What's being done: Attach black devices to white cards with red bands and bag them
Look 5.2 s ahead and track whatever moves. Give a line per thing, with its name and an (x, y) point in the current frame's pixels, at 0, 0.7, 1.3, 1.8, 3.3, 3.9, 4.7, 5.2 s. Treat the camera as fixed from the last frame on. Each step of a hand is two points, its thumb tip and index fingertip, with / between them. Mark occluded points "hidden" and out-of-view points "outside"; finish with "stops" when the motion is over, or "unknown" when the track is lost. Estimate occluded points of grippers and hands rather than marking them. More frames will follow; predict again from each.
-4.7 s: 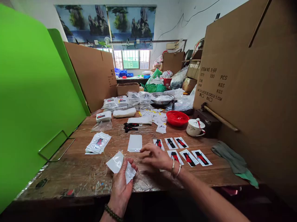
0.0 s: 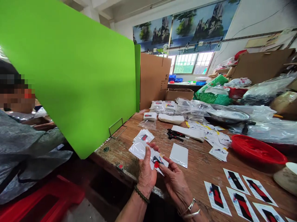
white plastic pouch with clear front: (143, 152) (142, 153) (144, 156) (150, 160) (146, 135) stops
white card with black device and red band: (159, 163) (153, 160) (148, 158) (148, 160) (145, 136) (148, 137) stops
white plastic pouch with clear front: (179, 155) (179, 155) (179, 155) (179, 155) (179, 155) (178, 148) (164, 164) (162, 165)
left hand: (148, 146)/(150, 143) (148, 147)/(151, 146) (146, 148)/(151, 147) (145, 150)/(151, 150) (147, 132)/(144, 131) (180, 149)/(176, 156) (166, 175)/(161, 175) (162, 173)/(159, 176)
right hand: (160, 165)/(163, 158) (154, 161)/(159, 156) (151, 159)/(157, 155) (154, 158)/(157, 161) (178, 160)/(178, 157) (181, 156)/(178, 155) (163, 176)/(165, 181) (160, 177)/(162, 182)

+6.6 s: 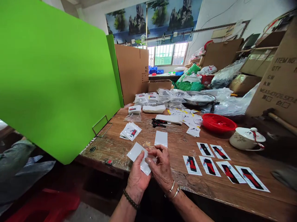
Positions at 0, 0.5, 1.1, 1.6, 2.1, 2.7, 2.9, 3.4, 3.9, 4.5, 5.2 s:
white plastic pouch with clear front: (140, 158) (144, 159) (181, 167) (181, 166) (180, 166) (180, 166) (181, 166) (181, 166) (182, 165) (181, 165) (141, 151)
white card with black device and red band: (192, 165) (192, 165) (192, 165) (192, 165) (192, 165) (192, 165) (192, 165) (192, 165) (192, 165) (192, 160) (162, 159)
left hand: (145, 151)/(146, 149) (150, 152)/(152, 152) (190, 160)/(191, 161) (190, 159)/(191, 161) (189, 160)/(191, 162) (190, 160)/(191, 162) (190, 160)/(191, 162) (191, 160)/(192, 162) (193, 161)/(193, 161) (191, 161)/(190, 160) (143, 142)/(145, 143)
right hand: (150, 158)/(149, 154) (169, 161)/(166, 151) (197, 157)/(193, 153) (199, 156)/(195, 155) (198, 155)/(194, 155) (198, 155)/(194, 154) (198, 155)/(194, 155) (198, 155)/(194, 155) (191, 154)/(191, 153) (189, 159)/(189, 155) (163, 156)/(163, 156)

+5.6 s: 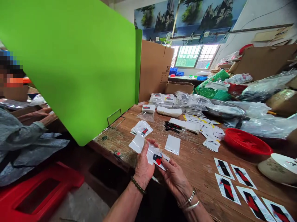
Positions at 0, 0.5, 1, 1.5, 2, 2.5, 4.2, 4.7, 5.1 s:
white plastic pouch with clear front: (143, 149) (140, 147) (139, 148) (144, 148) (152, 153) (145, 153) (145, 123) (145, 126) (145, 126)
white card with black device and red band: (161, 160) (150, 156) (143, 152) (146, 149) (149, 154) (146, 154) hidden (145, 127) (145, 127)
white plastic pouch with clear front: (173, 144) (173, 144) (173, 144) (173, 144) (173, 144) (173, 144) (173, 144) (173, 144) (160, 145)
left hand: (147, 140)/(149, 140) (145, 140)/(146, 140) (141, 140)/(145, 141) (144, 142)/(148, 140) (146, 147)/(147, 147) (147, 153)/(144, 154) (150, 133)/(153, 129) (158, 150)/(160, 150) (163, 151)/(164, 151)
right hand: (161, 159)/(162, 157) (151, 153)/(154, 155) (147, 154)/(152, 153) (150, 151)/(149, 151) (154, 149)/(155, 153) (149, 147)/(151, 151) (202, 156)/(199, 155) (175, 148)/(171, 148) (167, 148)/(164, 151)

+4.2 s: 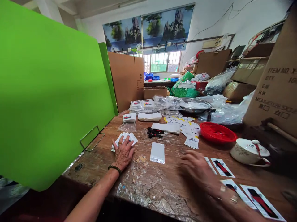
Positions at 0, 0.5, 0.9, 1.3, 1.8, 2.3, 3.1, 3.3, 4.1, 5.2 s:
white plastic pouch with clear front: (157, 152) (157, 152) (145, 161) (144, 161) (145, 165) (147, 167) (147, 164) (144, 165) (141, 171) (178, 158)
left hand: (133, 150)/(135, 144) (143, 169)/(145, 168) (147, 170)/(149, 169) (144, 170)/(148, 172) (147, 178)/(146, 176) (141, 179)/(143, 184) (139, 179)/(140, 184) (143, 179)/(143, 188) (149, 163)/(148, 164) (188, 151)/(187, 152)
right hand: (186, 164)/(184, 163) (161, 159)/(158, 161) (151, 165)/(150, 169) (148, 172)/(146, 172) (144, 177)/(147, 181) (144, 179)/(146, 183) (149, 175)/(146, 180) (150, 173)/(145, 170) (155, 177)/(153, 164) (210, 154)/(206, 153)

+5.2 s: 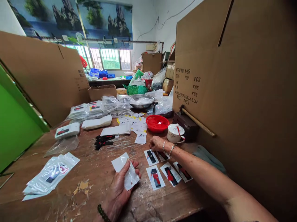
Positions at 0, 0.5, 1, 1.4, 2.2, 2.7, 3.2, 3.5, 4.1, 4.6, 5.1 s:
white plastic pouch with clear front: (125, 171) (118, 161) (119, 162) (119, 162) (119, 162) (119, 162) (119, 162) (119, 161) (119, 160) (128, 163) (143, 160)
small red band: hidden hidden hidden hidden hidden (153, 122) (152, 124) (153, 121) (149, 154) (151, 156) (151, 157)
left hand: (131, 160)/(132, 161) (122, 155)/(123, 152) (124, 155)/(124, 153) (123, 155)/(123, 153) (124, 155)/(123, 153) (124, 155)/(123, 154) (124, 155)/(123, 154) (124, 155)/(124, 154) (124, 155)/(126, 153) (132, 157)/(135, 156) (147, 154)/(150, 154)
right hand: (154, 150)/(152, 150) (152, 124)/(152, 123) unknown

